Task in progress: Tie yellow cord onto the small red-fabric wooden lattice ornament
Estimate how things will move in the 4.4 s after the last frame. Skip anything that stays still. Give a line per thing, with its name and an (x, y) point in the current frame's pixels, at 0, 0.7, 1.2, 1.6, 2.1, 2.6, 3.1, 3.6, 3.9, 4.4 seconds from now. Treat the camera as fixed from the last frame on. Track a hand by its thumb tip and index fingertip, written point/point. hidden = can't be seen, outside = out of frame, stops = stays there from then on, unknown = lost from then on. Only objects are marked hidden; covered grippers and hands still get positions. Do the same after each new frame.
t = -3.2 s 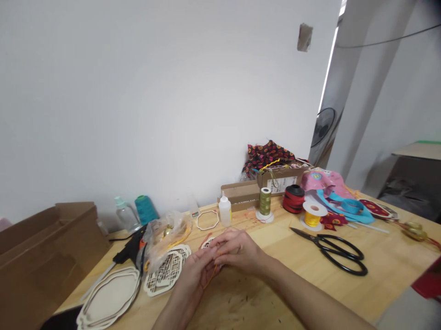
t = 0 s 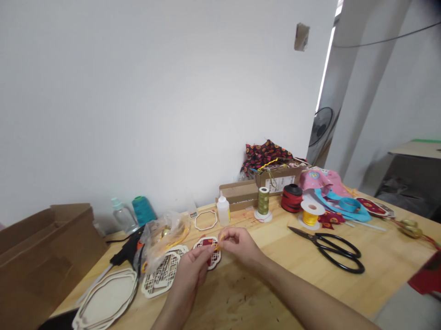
small red-fabric wooden lattice ornament: (207, 252) (208, 253) (209, 253) (209, 254) (210, 256) (211, 260) (212, 260) (213, 261) stops
left hand: (217, 245)/(215, 259) (212, 244)/(215, 254) (218, 250)/(218, 247) (215, 245)/(215, 246) (211, 243)/(212, 244) (213, 246)/(210, 249) (216, 249)/(216, 248) (219, 253)/(219, 254) (218, 252)/(221, 250) (217, 250)/(221, 249)

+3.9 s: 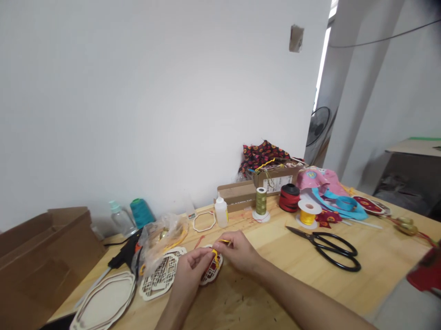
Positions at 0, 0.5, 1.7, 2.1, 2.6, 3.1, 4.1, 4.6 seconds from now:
small red-fabric wooden lattice ornament: (211, 265) (211, 265) (212, 266) (210, 270) (209, 274) (214, 267) (214, 259) (212, 265)
piece of yellow cord: (216, 254) (216, 253) (216, 252) (217, 255) (215, 257) (218, 253) (218, 247) (209, 244)
right hand: (216, 245)/(215, 253) (216, 244)/(218, 254) (216, 241)/(216, 248) (215, 245)/(216, 251) (215, 244)/(217, 252) (217, 239)/(217, 247) (219, 233)/(220, 243) (216, 246)/(209, 239)

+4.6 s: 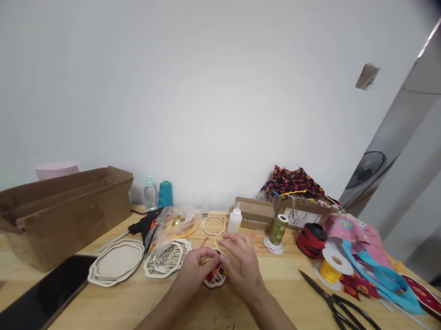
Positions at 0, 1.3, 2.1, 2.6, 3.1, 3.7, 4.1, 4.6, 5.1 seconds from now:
small red-fabric wooden lattice ornament: (215, 271) (215, 268) (209, 256) stops
piece of yellow cord: (218, 248) (221, 259) (224, 252) (224, 256) stops
left hand: (222, 256)/(221, 261) (222, 256)/(220, 262) (221, 252)/(220, 256) (221, 256)/(227, 256) (224, 257)/(230, 259) (223, 256)/(227, 258) stops
right hand: (225, 254)/(220, 244) (226, 252)/(223, 261) (229, 248)/(226, 256) (227, 247)/(221, 257) (229, 247)/(224, 254) stops

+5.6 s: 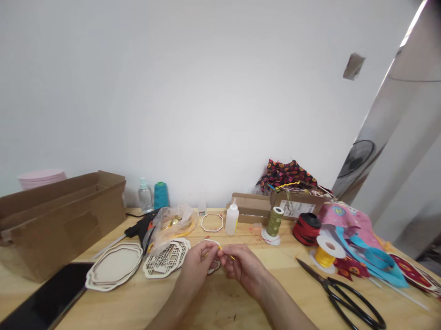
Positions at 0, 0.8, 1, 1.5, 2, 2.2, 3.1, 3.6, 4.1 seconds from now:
left hand: (220, 247)/(222, 251) (221, 249)/(223, 260) stops
right hand: (224, 249)/(220, 255) (223, 243)/(219, 261) (222, 246)/(220, 260) (225, 249)/(224, 262) (226, 252)/(227, 262) (226, 247)/(227, 259) (224, 241)/(232, 258) (223, 242)/(232, 258) (222, 243)/(228, 258)

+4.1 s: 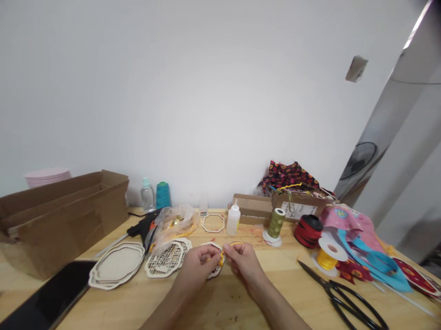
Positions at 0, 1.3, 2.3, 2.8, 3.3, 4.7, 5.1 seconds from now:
right hand: (224, 243)/(230, 259) (224, 242)/(227, 259) (229, 239)/(225, 239) (222, 249)/(218, 249) (223, 249)/(217, 251) (222, 249)/(222, 254) (222, 251)/(220, 261)

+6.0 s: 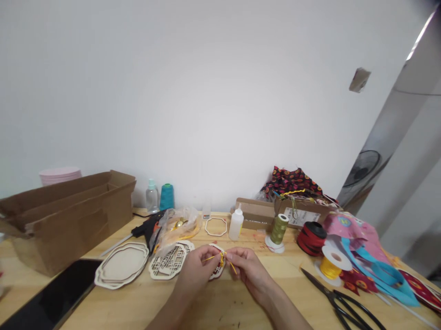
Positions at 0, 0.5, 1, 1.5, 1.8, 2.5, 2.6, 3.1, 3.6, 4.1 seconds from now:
left hand: (221, 254)/(223, 257) (224, 257)/(229, 258) (221, 256)/(225, 261) (223, 257)/(228, 264) (222, 256)/(225, 264) (221, 254)/(223, 264) (221, 254)/(222, 264) (221, 255)/(221, 264) (221, 257)/(220, 267) (221, 259)/(222, 270)
right hand: (227, 253)/(223, 259) (230, 253)/(229, 261) (223, 260)/(220, 257) (219, 260)/(221, 259) (219, 262)/(220, 256) (223, 261)/(220, 250) (223, 260)/(220, 250) (223, 261)/(220, 251) (221, 263)/(220, 252) (222, 262)/(221, 255)

